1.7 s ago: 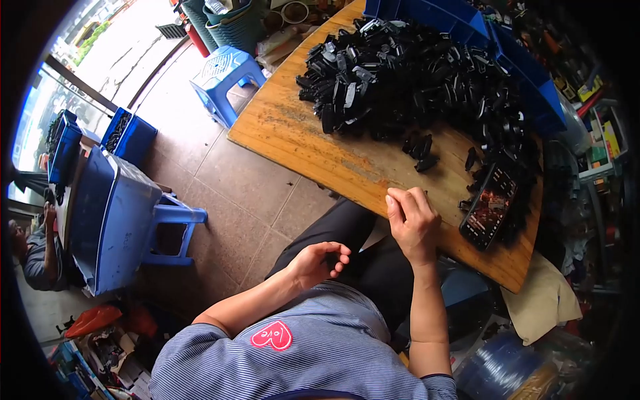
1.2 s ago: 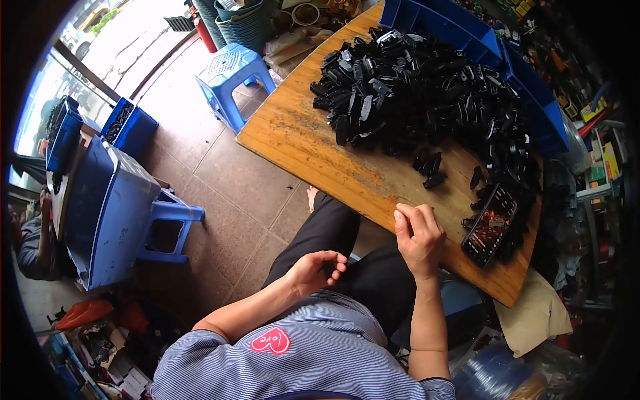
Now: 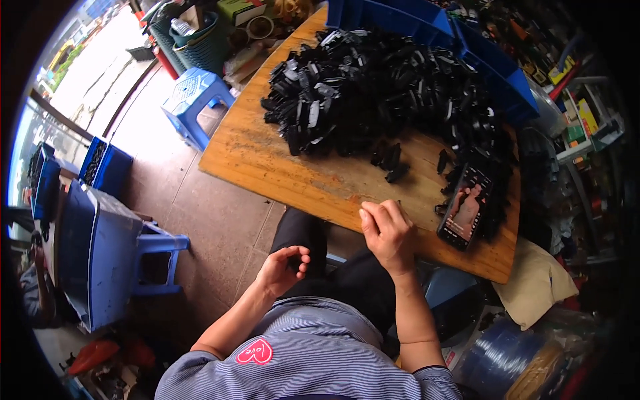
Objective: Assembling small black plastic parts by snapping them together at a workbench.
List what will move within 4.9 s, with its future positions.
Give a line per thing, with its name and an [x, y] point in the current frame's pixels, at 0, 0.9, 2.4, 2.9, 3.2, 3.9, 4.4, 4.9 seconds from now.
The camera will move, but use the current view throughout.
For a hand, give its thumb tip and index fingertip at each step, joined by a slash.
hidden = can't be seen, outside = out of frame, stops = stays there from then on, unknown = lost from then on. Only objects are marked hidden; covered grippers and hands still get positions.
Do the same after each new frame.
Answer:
black plastic clip frame: hidden hidden [232, 211] [310, 234] [392, 195] [381, 209] [374, 212] [375, 206]
small black plastic clip: [293, 264] [292, 266] hidden hidden [309, 233] hidden hidden hidden
left hand: [295, 247]/[304, 252] [292, 250]/[303, 254] [233, 211]/[231, 211] [290, 224]/[311, 230] [300, 204]/[329, 208] [81, 115]/[93, 118] [206, 205]/[210, 200] [231, 240]/[234, 234]
right hand: [366, 212]/[368, 207] [365, 213]/[367, 208] [373, 208]/[374, 205] [312, 250]/[316, 221] [397, 207]/[397, 194] [386, 214]/[388, 204] [379, 220]/[381, 209] [380, 213]/[380, 203]

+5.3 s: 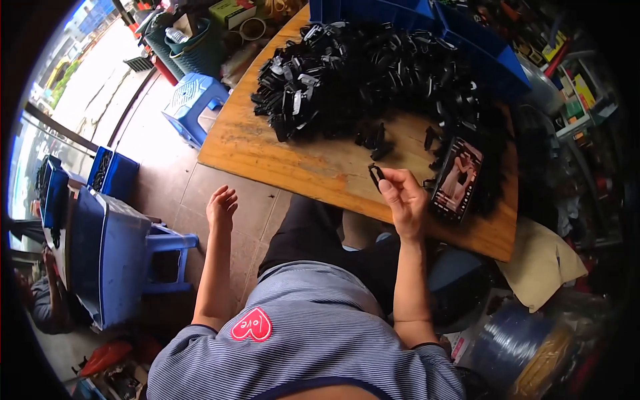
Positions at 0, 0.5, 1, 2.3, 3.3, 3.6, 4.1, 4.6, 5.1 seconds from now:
black plastic clip frame: [376, 176] [396, 184] [387, 185] hidden [422, 171] [405, 173] [375, 186] hidden hidden
black plastic clip body: [382, 151] [382, 151] hidden hidden [396, 163] [391, 165] [366, 181] [350, 137] [344, 155]
left hand: [223, 194]/[225, 185] [287, 152]/[293, 141] [378, 164]/[387, 152] [385, 232]/[397, 219] [393, 179]/[400, 165] [389, 181]/[399, 163] [365, 194]/[375, 173] [355, 147]/[356, 136] [346, 145]/[355, 137]
right hand: [382, 183]/[382, 175] [408, 182]/[400, 175] [395, 185]/[397, 181] [401, 263]/[404, 259] [428, 175]/[428, 171] [414, 171]/[413, 170] [386, 182]/[377, 169] [384, 144]/[389, 127] [390, 166]/[389, 146]

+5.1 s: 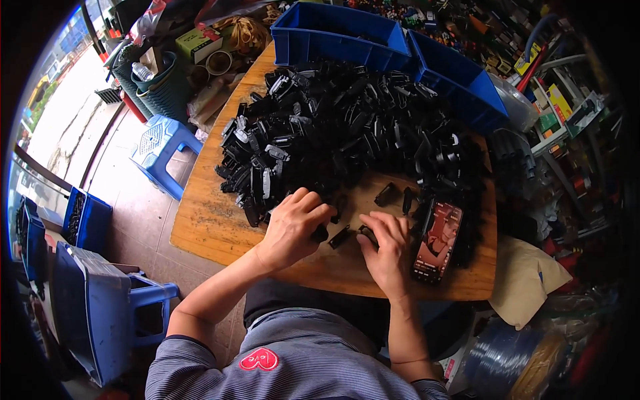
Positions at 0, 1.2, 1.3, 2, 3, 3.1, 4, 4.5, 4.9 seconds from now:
black plastic clip body: [319, 234] [299, 224] [298, 223] hidden [318, 255] [319, 256] [323, 275] [307, 255] hidden
black plastic clip frame: [367, 234] [336, 219] [335, 218] hidden [362, 254] [366, 252] [359, 272] hidden hidden
black plastic clip body: [340, 237] [340, 237] [340, 237] [340, 237] [343, 271] [346, 270] [344, 272] [325, 245] [321, 227]
black plastic clip frame: hidden hidden hidden [350, 218] [350, 218] [350, 218] [350, 218] [350, 218] [367, 234]
left hand: [319, 220]/[329, 212] [330, 220]/[330, 216] [328, 219]/[328, 215] [56, 131]/[48, 130] [351, 265]/[353, 235] [355, 267]/[357, 236] [348, 285]/[353, 263] [335, 264]/[334, 232] [316, 222]/[330, 216]
right hand: [366, 235]/[365, 215] [340, 239]/[343, 231] [339, 239]/[343, 234] [363, 260]/[367, 255] [360, 255]/[368, 245] [360, 254]/[368, 244] [369, 272]/[369, 267] [345, 242]/[354, 223] [367, 245]/[369, 221]

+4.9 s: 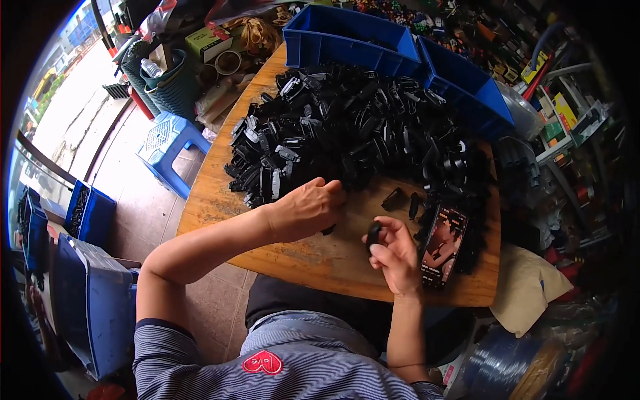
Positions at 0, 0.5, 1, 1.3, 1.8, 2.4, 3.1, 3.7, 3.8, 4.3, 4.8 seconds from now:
black plastic clip frame: [374, 236] [376, 248] [401, 293] [378, 301] [380, 284] [381, 259] [367, 260] hidden hidden hidden hidden
black plastic clip body: hidden [415, 234] [415, 234] [404, 240] [371, 235] [378, 251] [361, 250] outside outside hidden hidden
left hand: [324, 222]/[338, 216] [341, 239]/[343, 232] [403, 236]/[417, 223] [383, 237]/[394, 236] [359, 246]/[376, 231] [363, 268]/[365, 250] [361, 273]/[361, 248] outside outside [357, 180]/[366, 147] [302, 238]/[293, 178]
right hand: [374, 246]/[377, 222] [389, 251]/[399, 240] [405, 297]/[410, 288] [389, 305]/[389, 295] [391, 285]/[390, 275] [394, 261]/[395, 248] [372, 261]/[372, 242] [386, 217]/[382, 198] [387, 215]/[384, 197] [372, 219]/[376, 212] [388, 228]/[394, 221]

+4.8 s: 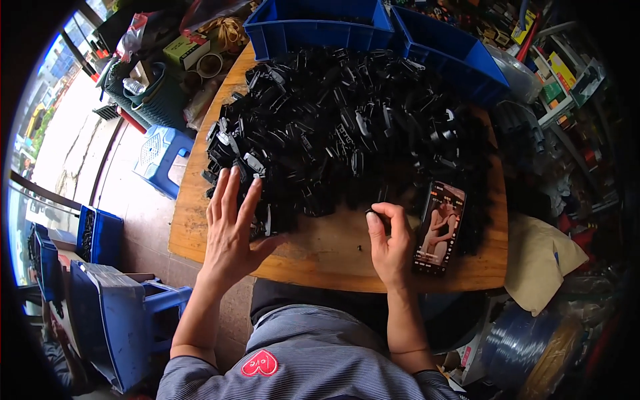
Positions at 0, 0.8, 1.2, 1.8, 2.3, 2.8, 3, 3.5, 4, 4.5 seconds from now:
black plastic clip frame: [373, 213] [354, 222] [350, 227] [364, 260] [348, 261] [352, 259] hidden hidden hidden hidden
black plastic clip body: hidden hidden [336, 219] [340, 256] [334, 259] [342, 270] [336, 251] [328, 253] [320, 254] [311, 255]
black plastic clip frame: hidden hidden hidden hidden hidden hidden hidden hidden [377, 216] [353, 239]
left hand: [280, 237]/[259, 178] [313, 219]/[321, 204] [319, 230]/[328, 212] [336, 270]/[341, 256] [339, 276]/[336, 253] [344, 283]/[348, 257] [339, 269]/[338, 248] [325, 226]/[320, 214] [323, 229]/[318, 220] [341, 259]/[333, 248]
right hand: [371, 216]/[377, 207] [350, 225]/[357, 215] [335, 237]/[344, 219] [348, 269]/[347, 243] [362, 259]/[343, 246] [350, 265]/[348, 246] [350, 247]/[351, 233] [387, 211]/[376, 195] [376, 222]/[376, 207] [365, 237]/[353, 226]

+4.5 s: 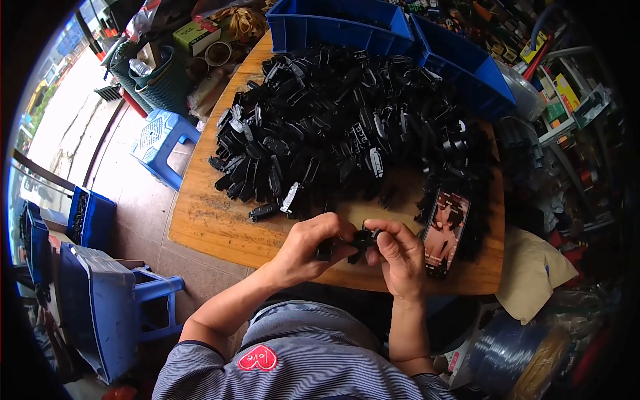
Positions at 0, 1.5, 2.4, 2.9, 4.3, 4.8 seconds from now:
black plastic clip body: [325, 250] [297, 201] [310, 221] [318, 232] hidden hidden
black plastic clip frame: hidden [385, 184] [383, 195] [362, 227] hidden hidden
black plastic clip body: hidden hidden hidden [341, 229] outside hidden
black plastic clip body: hidden hidden hidden hidden [328, 223] [335, 210]
black plastic clip frame: hidden hidden hidden hidden [371, 198] [381, 211]
left hand: [354, 256]/[348, 245] [316, 212]/[316, 200] [350, 241]/[360, 218] [349, 245]/[347, 221] outside [336, 218]/[329, 211]
right hand: [380, 236]/[368, 224] [379, 194]/[385, 176] [382, 201]/[388, 181] [372, 230]/[364, 215] [373, 218]/[376, 207] [376, 218]/[384, 202]

